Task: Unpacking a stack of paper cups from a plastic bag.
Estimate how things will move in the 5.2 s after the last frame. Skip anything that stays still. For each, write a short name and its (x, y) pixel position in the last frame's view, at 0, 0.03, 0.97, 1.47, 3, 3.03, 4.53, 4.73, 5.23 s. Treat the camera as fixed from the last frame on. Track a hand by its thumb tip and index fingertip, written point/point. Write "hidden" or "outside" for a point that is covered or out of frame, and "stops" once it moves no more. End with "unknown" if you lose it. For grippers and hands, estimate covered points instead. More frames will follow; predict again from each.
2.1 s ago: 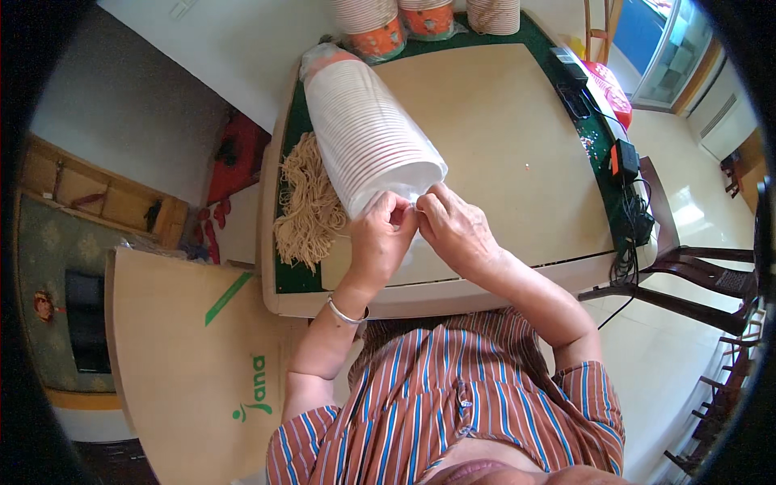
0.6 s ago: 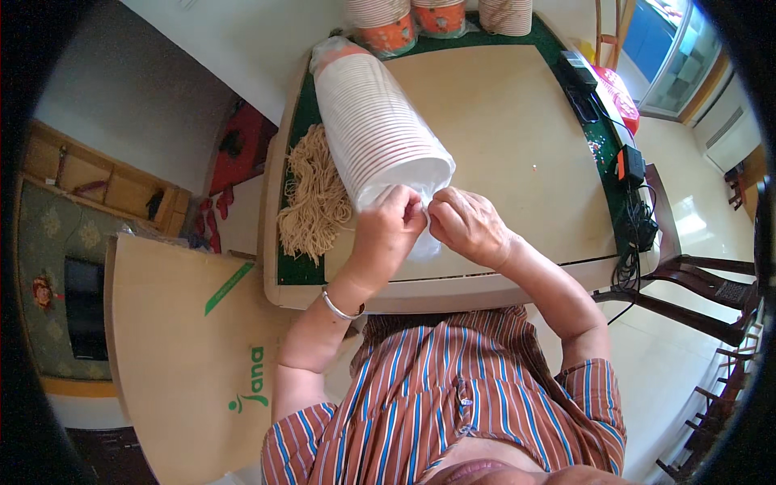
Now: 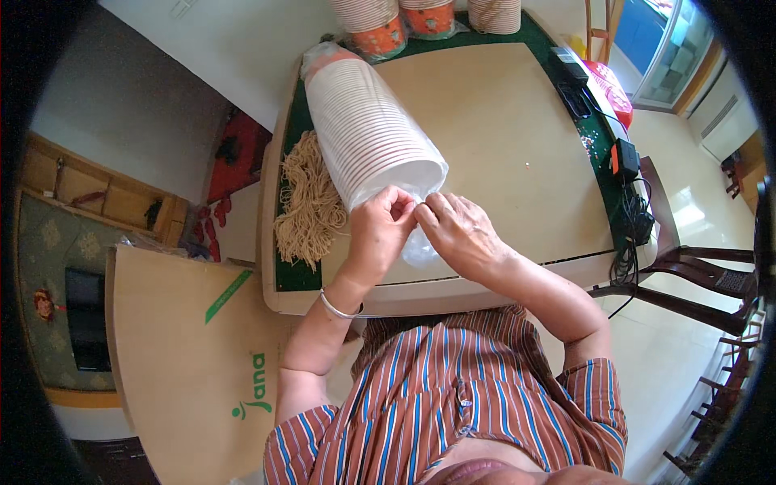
left hand: (414, 204)/(409, 206) (414, 204)/(409, 206) (420, 222)/(417, 213) (420, 221)/(416, 210) (416, 220)/(415, 207) (416, 219)/(416, 208) (412, 211)/(410, 214) stops
right hand: (427, 230)/(425, 216) (427, 229)/(425, 215) (437, 212)/(442, 206) (433, 223)/(437, 215) (432, 224)/(434, 218) (432, 224)/(434, 217) (429, 224)/(423, 210) stops

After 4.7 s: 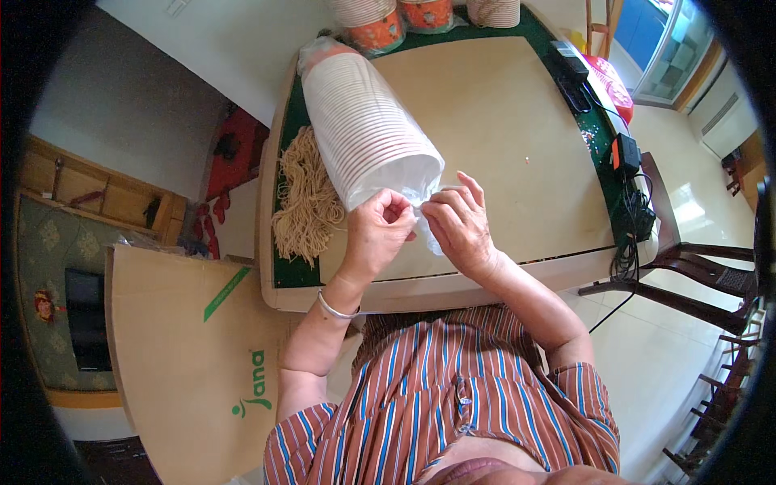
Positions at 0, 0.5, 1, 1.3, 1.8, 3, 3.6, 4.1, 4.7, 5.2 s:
right hand: (429, 219)/(425, 208) (428, 222)/(426, 210) (428, 221)/(428, 211) (426, 225)/(422, 213) (421, 213)/(420, 214) (417, 206)/(419, 211) (410, 214)/(419, 212) (417, 211)/(420, 209) (417, 203)/(414, 211) (421, 203)/(420, 207)

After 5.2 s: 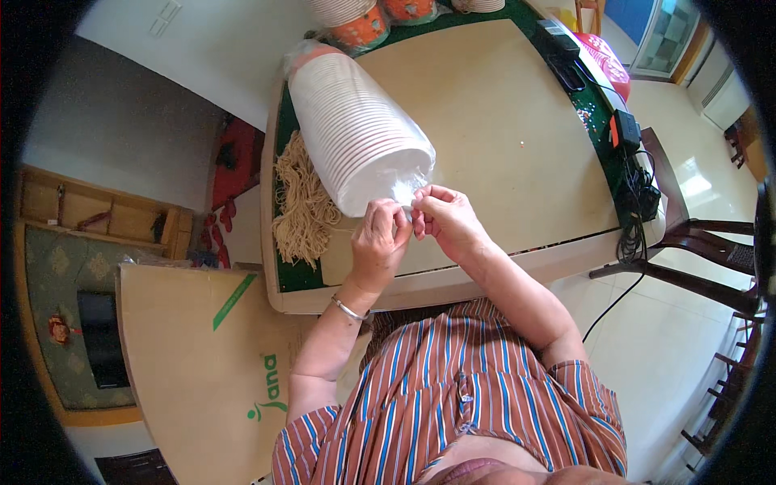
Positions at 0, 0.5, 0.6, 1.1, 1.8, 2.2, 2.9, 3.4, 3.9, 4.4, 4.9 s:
right hand: (415, 198)/(414, 202) (411, 207)/(414, 207) (411, 207)/(414, 205) (408, 205)/(409, 210) (412, 208)/(412, 209) (413, 204)/(413, 204) (408, 214)/(416, 212) (409, 217)/(415, 208) (409, 215)/(413, 206) (413, 208)/(416, 201) (410, 206)/(413, 205)

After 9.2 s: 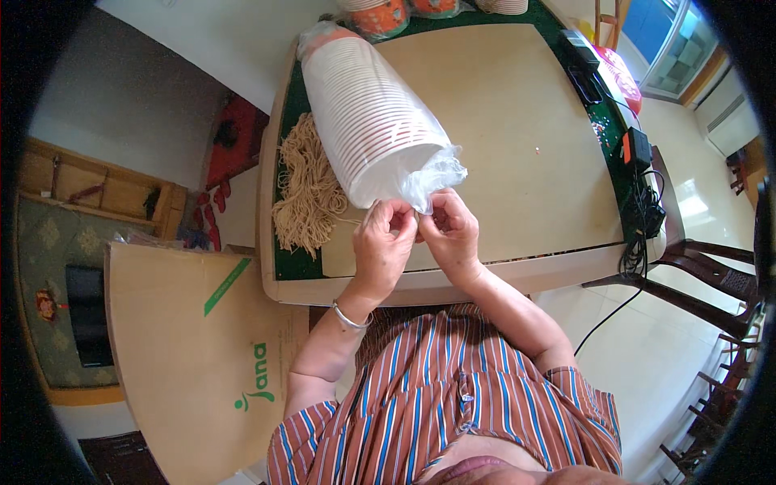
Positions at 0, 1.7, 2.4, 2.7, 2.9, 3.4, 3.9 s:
left hand: (414, 214)/(405, 208) (396, 213)/(396, 206) (405, 219)/(406, 207) (404, 220)/(406, 206) (399, 209)/(400, 203) (398, 214)/(403, 195) (389, 197)/(384, 191)
right hand: (417, 210)/(424, 209) (424, 222)/(427, 229) (418, 211)/(420, 207) (421, 206)/(427, 199) (421, 206)/(424, 209) stops

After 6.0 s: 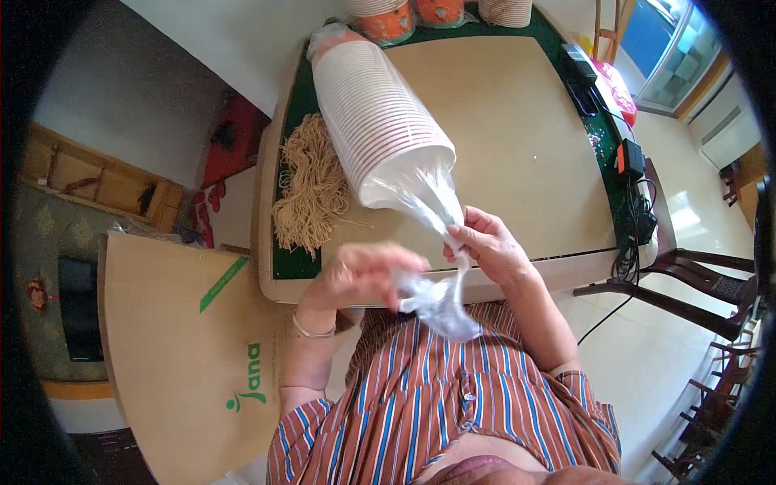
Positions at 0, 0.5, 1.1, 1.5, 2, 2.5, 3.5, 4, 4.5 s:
stack of paper cups in a clear plastic bag: (380, 119) (376, 122) (376, 124) (369, 131) (366, 130) (371, 138) (386, 128) (382, 123) (377, 127)
left hand: (399, 290)/(418, 266) (431, 235)/(437, 217) (458, 273)/(460, 261) (426, 285)/(405, 277) (383, 264)/(338, 223) (237, 315)/(237, 297) (380, 285)/(387, 276) (370, 152)/(354, 120) (339, 72)/(323, 63)
right hand: (452, 225)/(448, 229) (483, 273)/(498, 270) (549, 309)/(540, 294) (428, 256)/(418, 237) (424, 257)/(423, 247) (442, 244)/(435, 232) (533, 216)/(527, 214) (450, 202)/(451, 151) (434, 190)/(420, 145)

